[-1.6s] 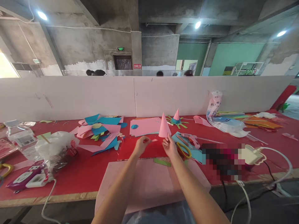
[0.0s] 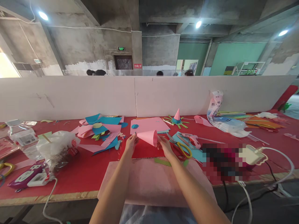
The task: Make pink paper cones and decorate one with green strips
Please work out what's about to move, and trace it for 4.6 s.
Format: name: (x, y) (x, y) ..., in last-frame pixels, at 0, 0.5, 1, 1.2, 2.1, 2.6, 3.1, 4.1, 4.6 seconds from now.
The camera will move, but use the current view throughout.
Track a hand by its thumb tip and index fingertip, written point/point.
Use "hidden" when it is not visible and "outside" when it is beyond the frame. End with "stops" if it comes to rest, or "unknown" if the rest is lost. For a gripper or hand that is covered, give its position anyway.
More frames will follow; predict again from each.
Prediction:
pink paper cone: (149, 138) (151, 139) (153, 140) (153, 139) (148, 140) (148, 140) (147, 137) (132, 120) (127, 125)
left hand: (136, 133)/(138, 135) (136, 134)/(139, 134) (137, 134)/(138, 135) (136, 134)/(138, 136) (135, 134)/(137, 133) (135, 134)/(137, 133) (133, 133)/(134, 132) (135, 121)/(132, 119) (128, 126)/(126, 126)

